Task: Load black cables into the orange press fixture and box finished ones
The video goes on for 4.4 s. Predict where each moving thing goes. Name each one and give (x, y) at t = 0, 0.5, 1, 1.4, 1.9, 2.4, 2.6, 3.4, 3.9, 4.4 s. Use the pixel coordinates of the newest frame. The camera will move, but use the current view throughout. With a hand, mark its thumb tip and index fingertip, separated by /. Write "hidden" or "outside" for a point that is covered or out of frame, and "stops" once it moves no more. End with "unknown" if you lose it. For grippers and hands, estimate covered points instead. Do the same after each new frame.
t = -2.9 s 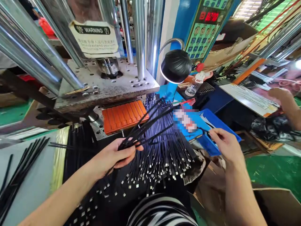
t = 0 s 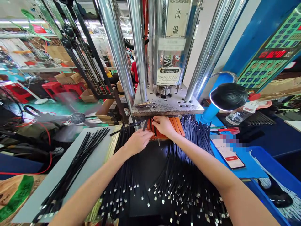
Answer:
flat black cable: (136, 124) (144, 126) (151, 128) stops
flat black cable: hidden hidden hidden hidden (129, 136) (161, 144) (161, 145) (148, 128) (159, 128) (159, 128)
flat black cable: hidden hidden hidden hidden (183, 145) (166, 144) (166, 146) (170, 134) (163, 129) (163, 129)
left hand: (150, 138)/(155, 135) (155, 127)/(157, 121) unknown
right hand: (154, 123)/(152, 123) (157, 116)/(153, 116) (164, 121)/(165, 122) (187, 137)/(189, 141) (188, 133)/(191, 137) (165, 125)/(167, 129) (160, 133)/(166, 138) (162, 122)/(160, 123) (161, 123)/(161, 125) (164, 127)/(167, 127)

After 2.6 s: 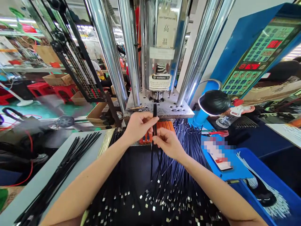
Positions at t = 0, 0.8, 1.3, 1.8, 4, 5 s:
flat black cable: (152, 149) (141, 132) (152, 132) stops
flat black cable: (158, 151) (163, 139) (157, 133) (156, 133) hidden hidden
pair of flat black cables: hidden hidden hidden hidden (170, 135) (163, 131)
left hand: (160, 118)/(152, 127) (153, 151)/(158, 142) (157, 117)/(157, 120) (153, 118)/(154, 118) (165, 136)/(166, 132) unknown
right hand: (152, 138)/(158, 142) (155, 126)/(154, 127) (154, 128)/(155, 129) (158, 132)/(160, 131) (162, 122)/(163, 126) (161, 123)/(163, 125)

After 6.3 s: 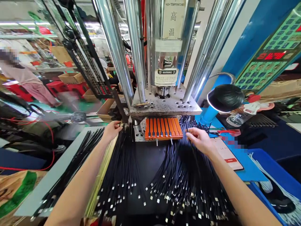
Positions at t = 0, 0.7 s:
flat black cable: (187, 135) (170, 144)
right hand: (186, 134)/(187, 137) (167, 129)/(166, 136)

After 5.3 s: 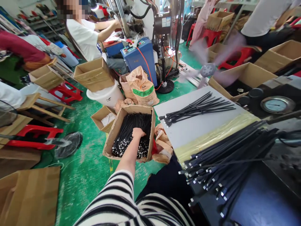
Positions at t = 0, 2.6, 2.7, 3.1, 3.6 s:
bunch of silver-tipped black cables: (136, 129) (219, 147) (219, 144) (222, 148) (218, 149)
left hand: (146, 133)/(139, 130) (238, 174)/(248, 146) (232, 163)/(240, 141) (250, 179)/(245, 148) outside/(293, 177)

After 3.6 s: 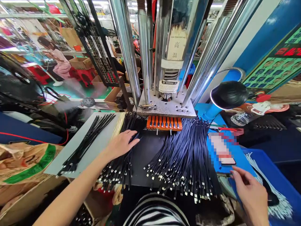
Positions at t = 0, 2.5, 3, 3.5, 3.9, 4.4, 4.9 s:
bunch of black cables: hidden (172, 139) (125, 138) (91, 137) stops
flat black cable: hidden (201, 125) (224, 151) (208, 126) (174, 129) (161, 130) (156, 118)
flat black cable: hidden hidden hidden hidden (141, 126) (136, 120) (153, 117)
left hand: (138, 140)/(137, 134) (187, 144)/(187, 149) unknown
right hand: (232, 172)/(231, 169) (203, 124)/(200, 128) (214, 144)/(213, 150) (204, 129)/(203, 132) (173, 132)/(175, 138) (162, 132)/(162, 138) (156, 123)/(151, 126)

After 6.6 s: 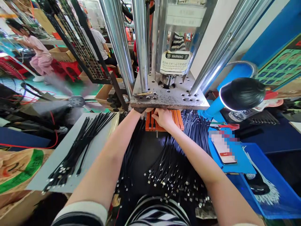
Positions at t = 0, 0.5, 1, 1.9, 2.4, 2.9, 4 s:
flat black cable: hidden (140, 122) (160, 119) (161, 121) (157, 120) (158, 120) hidden
flat black cable: hidden (184, 133) (169, 132) (165, 122) (169, 116) (162, 120) hidden
right hand: (153, 115)/(154, 116) (185, 130)/(188, 133) (169, 130)/(171, 134) (159, 112)/(160, 116) (164, 112)/(163, 111) (166, 116)/(165, 116) (165, 135)/(166, 132)

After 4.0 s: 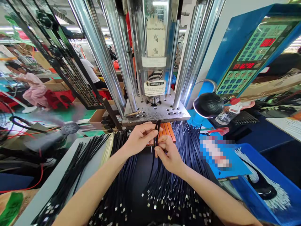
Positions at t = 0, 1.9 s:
pair of flat black cables: (156, 144) (161, 133)
left hand: (160, 131)/(160, 135) (160, 118)/(158, 119)
right hand: (156, 148)/(157, 145) (162, 127)/(162, 127)

